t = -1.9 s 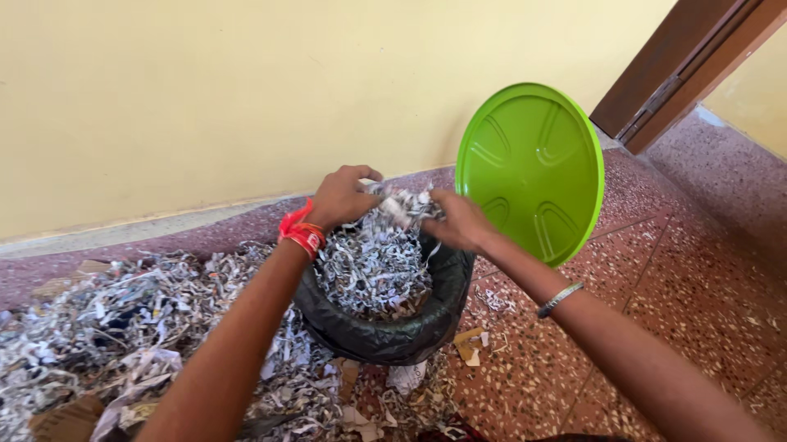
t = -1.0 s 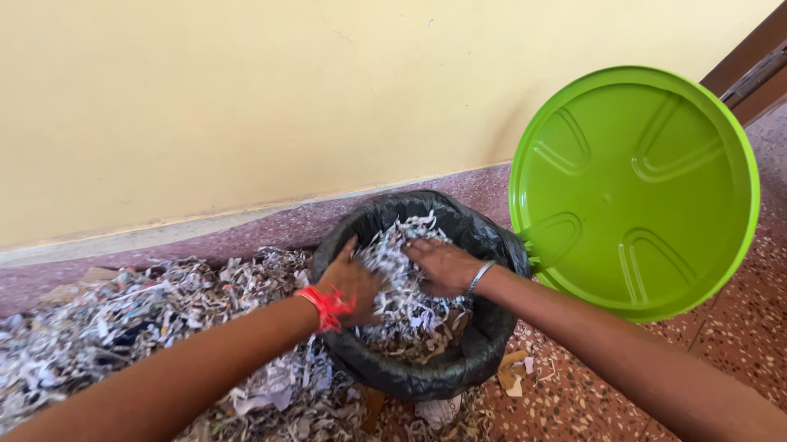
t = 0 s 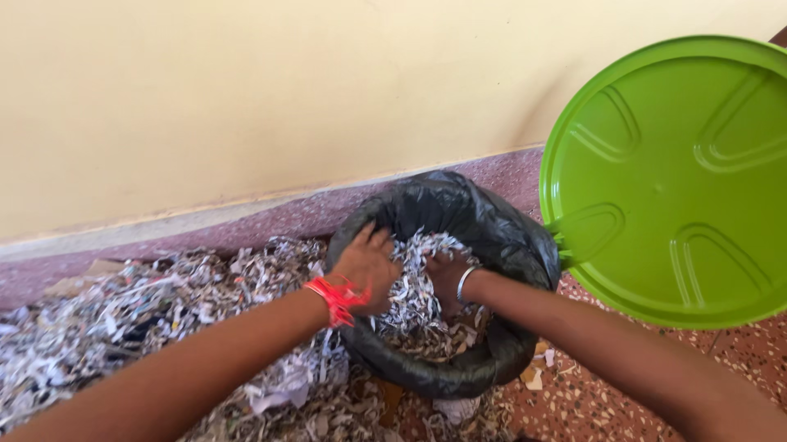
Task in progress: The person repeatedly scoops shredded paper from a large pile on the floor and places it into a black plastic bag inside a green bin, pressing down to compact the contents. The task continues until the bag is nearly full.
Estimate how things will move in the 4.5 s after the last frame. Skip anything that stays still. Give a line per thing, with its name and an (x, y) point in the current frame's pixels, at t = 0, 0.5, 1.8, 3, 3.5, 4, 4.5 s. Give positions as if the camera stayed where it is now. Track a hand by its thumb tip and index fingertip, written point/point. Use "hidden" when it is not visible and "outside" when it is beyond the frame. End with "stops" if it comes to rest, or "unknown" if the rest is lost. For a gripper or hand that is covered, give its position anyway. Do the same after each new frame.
left hand: (382, 304)/(384, 272) (371, 295)/(366, 237) (369, 294)/(372, 231) (374, 289)/(372, 229) (383, 282)/(373, 220) stops
right hand: (449, 320)/(431, 279) (400, 350)/(365, 328) (391, 329)/(372, 318) (464, 319)/(453, 317) (400, 303)/(403, 236) (402, 321)/(402, 258) (413, 347)/(365, 317)

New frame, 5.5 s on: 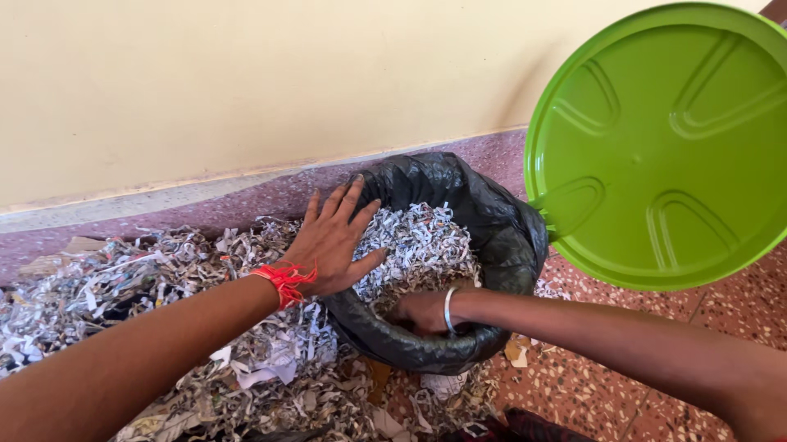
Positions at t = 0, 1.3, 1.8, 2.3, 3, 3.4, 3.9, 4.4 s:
handful of shredded paper: hidden hidden hidden hidden (229, 273) (179, 239) (169, 216) (178, 216)
left hand: (382, 254)/(372, 199) (348, 255)/(336, 187) (274, 251)/(252, 174) (145, 280)/(106, 206) (185, 309)/(153, 228) (189, 292)/(181, 219) (181, 272)/(187, 258) (154, 280)/(151, 272)
right hand: (411, 342)/(380, 333) (418, 270)/(408, 204) (294, 246)/(292, 164) (220, 311)/(205, 229) (238, 268)/(228, 263) (157, 227)/(146, 211) (152, 201)/(142, 186) (179, 182)/(173, 169)

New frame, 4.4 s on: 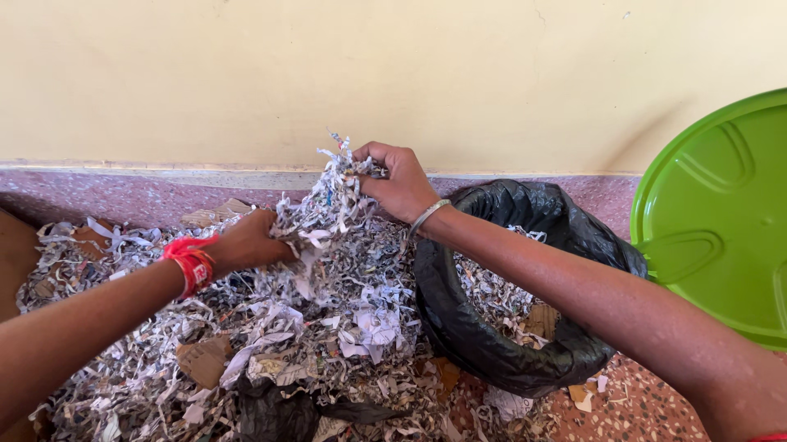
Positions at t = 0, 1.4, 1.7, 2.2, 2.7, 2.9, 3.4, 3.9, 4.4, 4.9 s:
handful of shredded paper: (325, 206) (302, 177) (331, 177) (425, 182) (509, 219) (527, 248) (517, 280) (506, 264) (506, 264) hidden
left hand: (293, 255)/(289, 248) (300, 148)/(303, 150) (312, 160)/(313, 162) (401, 174)/(404, 162) (496, 198)/(494, 185) (518, 217)/(514, 211) (480, 286)/(498, 275) (456, 322)/(470, 318) (461, 318)/(464, 318) (472, 287)/(474, 283)
right hand: (353, 179)/(350, 168) (332, 219)/(317, 195) (372, 206)/(366, 184) (467, 210)/(459, 201) (554, 250)/(538, 231) (564, 284)/(546, 264) (569, 316)/(545, 281) (526, 340)/(485, 334) (516, 347)/(478, 337) (542, 337)/(533, 334)

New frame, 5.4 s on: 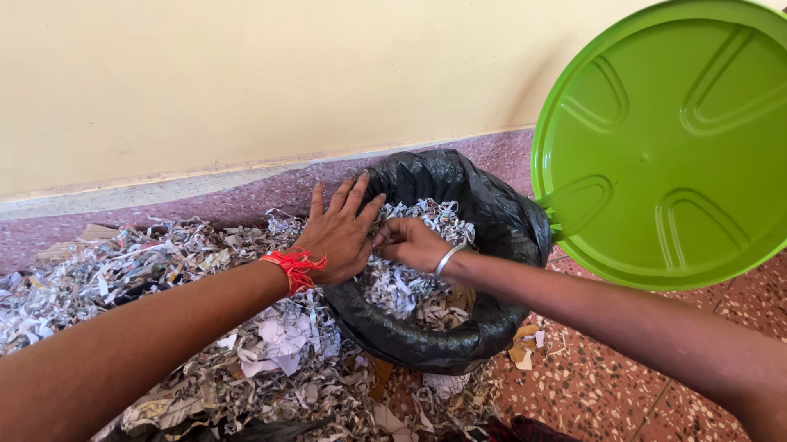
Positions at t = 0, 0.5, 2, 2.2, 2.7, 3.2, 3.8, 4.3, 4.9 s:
handful of shredded paper: hidden hidden hidden hidden hidden hidden (138, 255) (137, 259) (116, 233)
left hand: (369, 242)/(377, 194) (369, 244)/(376, 193) (358, 246)/(349, 192) (351, 245)/(343, 190) (274, 226)/(260, 159) (136, 252)/(103, 180) (118, 283)/(94, 213) (101, 279)/(111, 224) (73, 233)/(85, 211)
right hand: (380, 252)/(375, 248) (432, 304)/(405, 310) (405, 310)/(370, 275) (420, 286)/(381, 270) (317, 215)/(315, 141) (220, 253)/(203, 196) (187, 272)/(172, 215) (178, 274)/(159, 234) (165, 229)/(145, 201)

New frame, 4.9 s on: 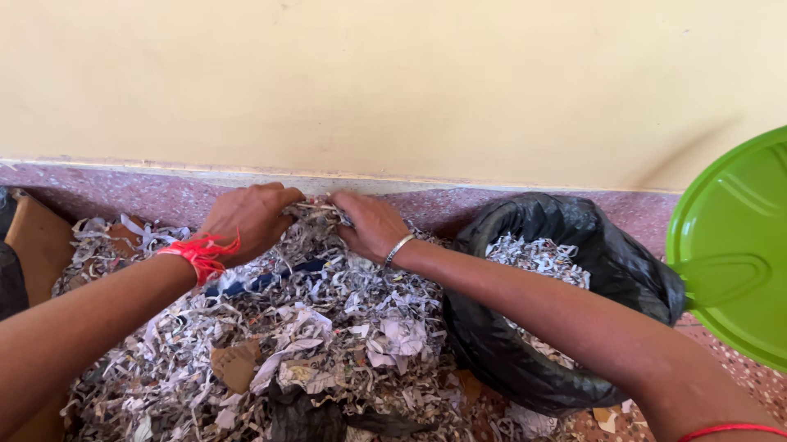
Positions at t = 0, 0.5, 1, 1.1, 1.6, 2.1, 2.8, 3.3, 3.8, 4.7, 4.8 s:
handful of shredded paper: (312, 225) (343, 194) (366, 176) (368, 172) (384, 153) (442, 163) (571, 193) (645, 213) (612, 252) (554, 291) (554, 291)
left hand: (288, 218)/(297, 202) (340, 175)/(343, 161) (368, 150)/(365, 138) (371, 147)/(370, 136) (377, 139)/(381, 128) (425, 151)/(425, 145) (563, 179)/(564, 174) (686, 191)/(687, 190) (604, 244)/(592, 241) (521, 307)/(525, 301) (515, 315)/(519, 306)
right hand: (340, 230)/(335, 203) (361, 214)/(367, 190) (355, 237)/(367, 161) (352, 228)/(367, 161) (386, 190)/(394, 158) (450, 195)/(455, 168) (577, 229)/(580, 207) (639, 256)/(630, 216) (632, 286)/(625, 273) (554, 362)/(526, 354) (539, 370)/(506, 350)

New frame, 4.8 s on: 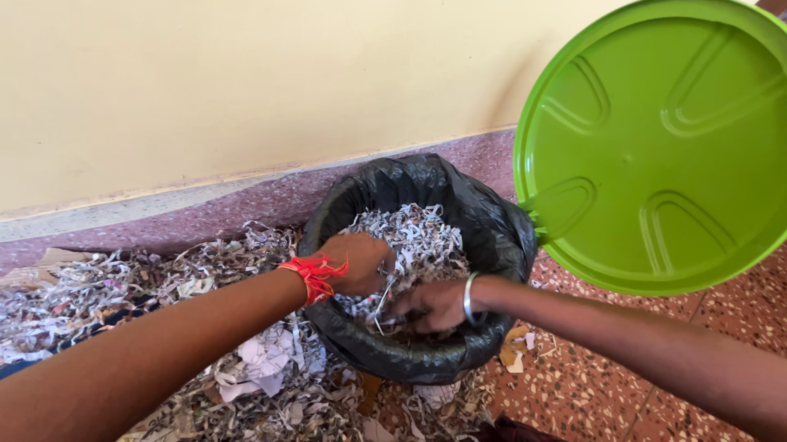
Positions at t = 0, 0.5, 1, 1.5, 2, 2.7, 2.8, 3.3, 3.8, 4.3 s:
handful of shredded paper: hidden hidden hidden hidden hidden hidden (25, 305) (62, 325) (108, 270) (132, 258)
left hand: (377, 283)/(383, 272) (372, 309)/(360, 291) (362, 273)/(355, 257) (319, 241)/(316, 179) (154, 253)/(132, 177) (1, 317)/outside (1, 335)/outside outside/(23, 344) outside (125, 296)/(129, 216)
right hand: (413, 331)/(380, 320) (404, 342)/(401, 334) (429, 284)/(421, 236) (436, 277)/(423, 238) (264, 250)/(247, 169) (118, 314)/(80, 262) (75, 322)/(40, 264) (132, 323)/(94, 310) (157, 245)/(137, 237) (148, 253)/(103, 234)

